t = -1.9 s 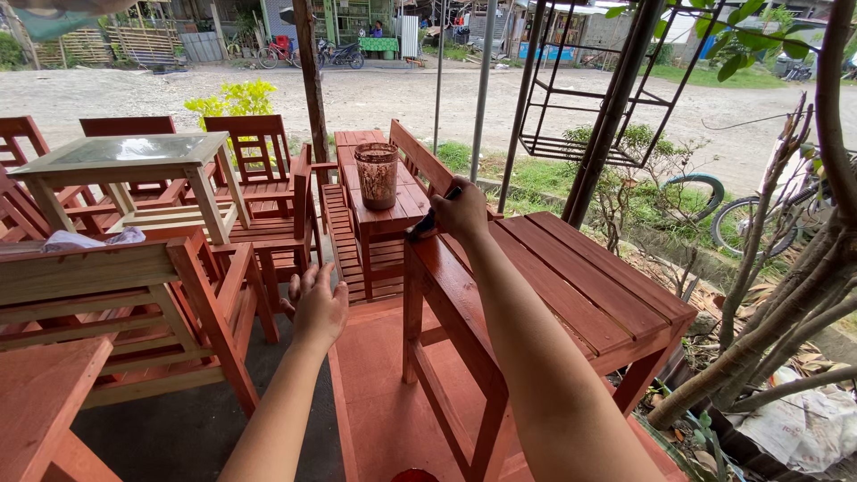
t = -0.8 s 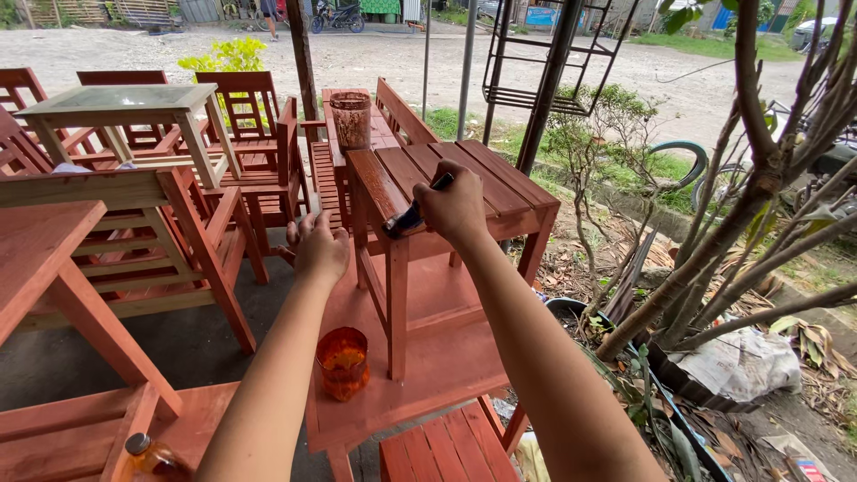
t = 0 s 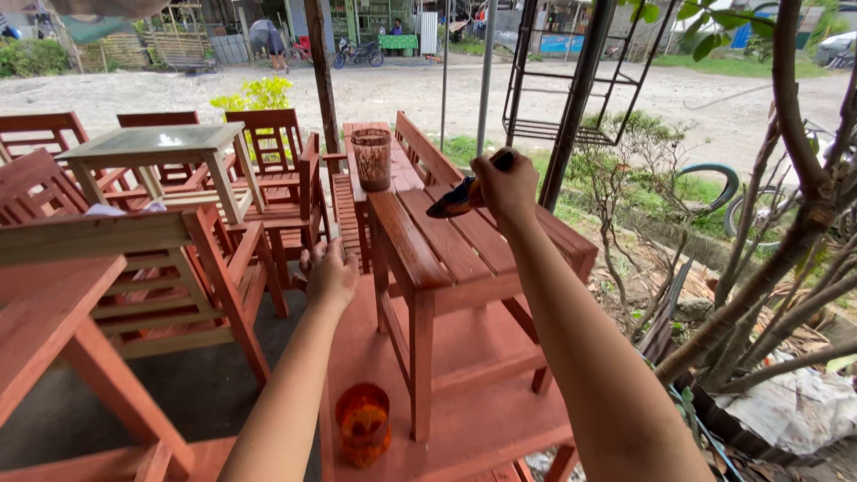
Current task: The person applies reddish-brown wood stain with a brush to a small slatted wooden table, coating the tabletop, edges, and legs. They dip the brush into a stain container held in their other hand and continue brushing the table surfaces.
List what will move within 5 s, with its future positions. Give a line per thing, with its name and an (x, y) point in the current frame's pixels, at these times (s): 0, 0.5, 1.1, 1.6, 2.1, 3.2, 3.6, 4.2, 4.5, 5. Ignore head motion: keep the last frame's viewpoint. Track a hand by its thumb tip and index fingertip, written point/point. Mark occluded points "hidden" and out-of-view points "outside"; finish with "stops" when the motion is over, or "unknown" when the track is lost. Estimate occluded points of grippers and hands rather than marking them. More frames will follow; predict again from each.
black-handled paintbrush: (463, 193) (420, 163) (424, 187) (446, 212) (475, 249) (462, 163) (448, 173) (457, 192) (470, 208) (496, 244)
left hand: (353, 253)/(340, 238) (346, 220)/(334, 206) (351, 221)/(339, 208) (357, 242)/(347, 227) (379, 270)/(365, 251) (360, 229)/(351, 216) (351, 224)/(344, 215) (354, 229)/(347, 219) (360, 237)/(350, 227) (371, 254)/(361, 244)
right hand: (477, 161)/(481, 171) (425, 144)/(429, 153) (426, 164)/(427, 173) (447, 183)/(451, 193) (480, 216)/(490, 227) (466, 145)/(477, 146) (451, 147)/(458, 149) (460, 172)/(462, 173) (475, 181)/(480, 186) (498, 216)/(505, 219)

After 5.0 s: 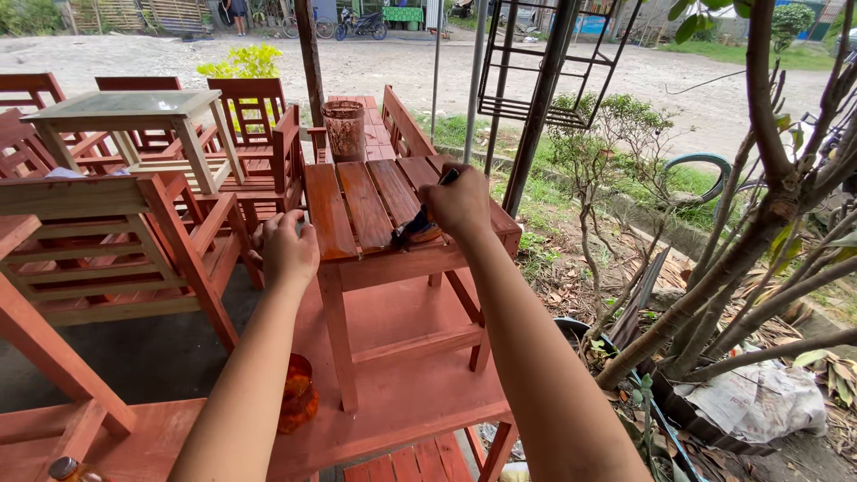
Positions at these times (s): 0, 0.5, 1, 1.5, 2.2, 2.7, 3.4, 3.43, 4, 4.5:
black-handled paintbrush: (424, 220) (442, 175) (417, 135) (413, 160) (442, 207) (447, 182) (372, 146) (371, 146) (389, 185) (411, 233)
left hand: (310, 226)/(302, 216) (301, 217)/(293, 207) (287, 191)/(282, 183) (288, 195)/(283, 187) (296, 216)/(291, 209) (298, 222)/(290, 214) (269, 195)/(268, 188) (269, 195)/(268, 189) (288, 205)/(286, 197) (293, 239)/(291, 232)
right hand: (428, 191)/(434, 194) (456, 141)/(470, 147) (422, 100)/(434, 111) (420, 129)/(423, 140) (450, 165)/(454, 183) (465, 144)/(469, 151) (375, 136)/(383, 133) (374, 138)/(382, 136) (397, 160)/(396, 169) (416, 209)/(419, 216)

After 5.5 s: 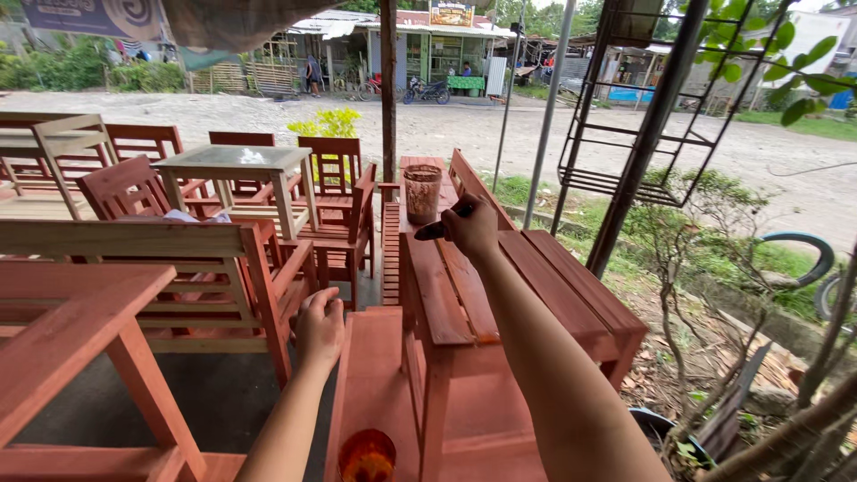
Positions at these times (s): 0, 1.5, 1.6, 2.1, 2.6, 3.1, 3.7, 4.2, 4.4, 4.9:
black-handled paintbrush: (441, 225) (506, 309) (527, 280) (484, 224) (424, 237) (470, 302) (549, 265) (490, 214) (477, 224) (507, 257)
left hand: (338, 298)/(335, 290) (382, 288)/(379, 277) (386, 283)/(383, 275) (366, 277)/(362, 270) (313, 322)/(307, 314) (355, 321)/(350, 309) (380, 312)/(373, 301) (355, 285)/(350, 277) (342, 284)/(337, 278) (367, 292)/(363, 284)
right hand: (448, 213)/(458, 217) (524, 274)/(528, 279) (550, 251)/(555, 254) (498, 199)/(500, 204) (425, 222)/(432, 222) (472, 279)/(482, 288) (570, 235)/(568, 243) (495, 195)/(500, 202) (481, 201)/(489, 207) (512, 232)/(511, 237)

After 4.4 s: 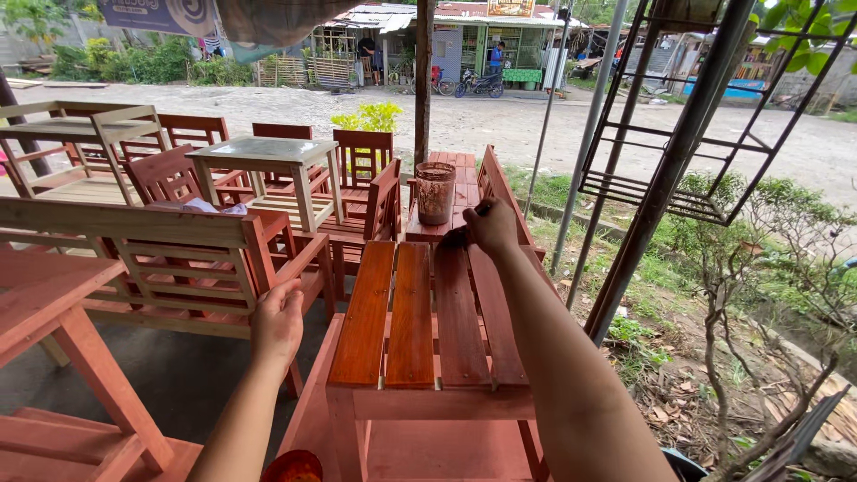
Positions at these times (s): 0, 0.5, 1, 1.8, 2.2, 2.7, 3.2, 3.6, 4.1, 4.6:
black-handled paintbrush: (462, 233) (479, 275) (501, 359) (462, 234) (446, 232) (455, 281) (482, 362) (547, 306) (503, 228) (486, 231)
left hand: (298, 290)/(298, 282) (322, 301)/(324, 291) (351, 324)/(353, 310) (314, 293)/(316, 283) (289, 297)/(291, 288) (306, 315)/(311, 302) (312, 334)/(316, 320) (318, 322)/(320, 306) (324, 277)/(324, 266) (322, 280)/(323, 271)
right hand: (467, 207)/(477, 215) (486, 247)/(485, 253) (516, 325)/(519, 339) (468, 211)/(475, 218) (447, 210)/(455, 215) (453, 250)/(457, 256) (488, 327)/(498, 340) (579, 255)/(578, 271) (510, 193)/(512, 211) (483, 189)/(483, 201)

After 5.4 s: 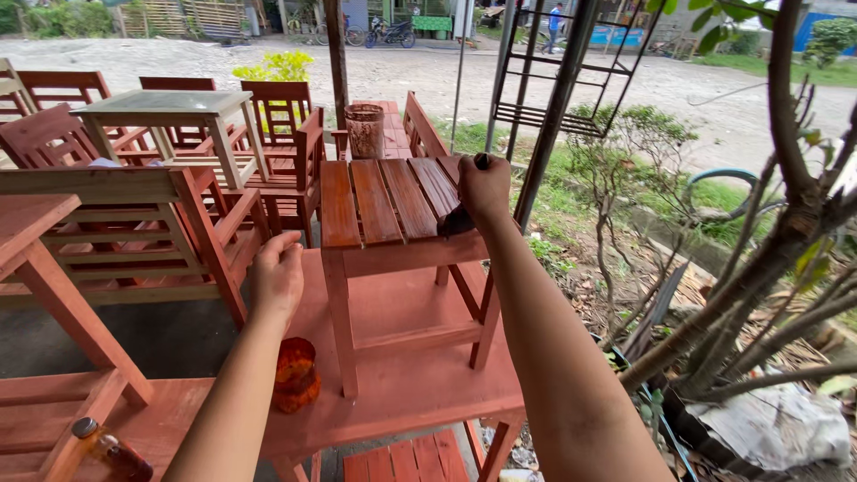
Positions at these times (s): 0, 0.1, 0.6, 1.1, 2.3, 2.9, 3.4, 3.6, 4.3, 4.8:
black-handled paintbrush: (461, 214) (465, 220) (485, 181) (436, 143) (469, 213) (486, 185) (440, 130) (426, 139) (451, 186) (484, 214)
left hand: (297, 242)/(299, 232) (298, 244)/(299, 235) (301, 227)/(303, 218) (283, 196)/(283, 189) (307, 229)/(308, 220) (300, 211)/(301, 202) (277, 182)/(279, 178) (273, 185)/(273, 182) (293, 208)/(296, 203) (295, 229)/(300, 223)
right hand: (465, 158)/(464, 178) (468, 165)/(468, 185) (495, 125)/(502, 142) (434, 96)/(439, 107) (471, 154)/(476, 166) (482, 120)/(480, 117) (424, 107)/(425, 107) (406, 124)/(405, 122) (452, 144)/(455, 158) (489, 167)/(488, 185)

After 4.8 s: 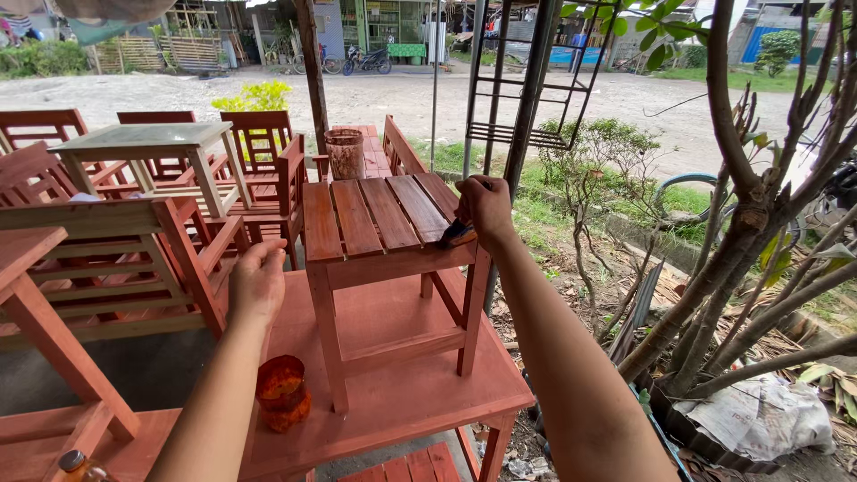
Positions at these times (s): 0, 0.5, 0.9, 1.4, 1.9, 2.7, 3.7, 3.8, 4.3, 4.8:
black-handled paintbrush: (459, 225) (441, 182) (402, 154) (408, 181) (435, 220) (462, 179) (433, 190) (439, 197) (480, 222) (303, 311)
left hand: (280, 250)/(285, 243) (280, 231)/(284, 225) (274, 206)/(276, 205) (276, 213)/(280, 211) (296, 237)/(300, 232) (309, 220)/(308, 214) (309, 214)/(308, 207) (307, 220)/(306, 213) (275, 280)/(272, 276) (276, 403)/(235, 367)
right hand: (461, 181)/(461, 198) (445, 139)/(443, 154) (393, 124)/(395, 136) (405, 147)/(409, 160) (436, 175)/(446, 194) (466, 141)/(476, 156) (426, 161)/(426, 167) (435, 166)/(436, 172) (490, 183)/(492, 194) (312, 306)/(308, 290)

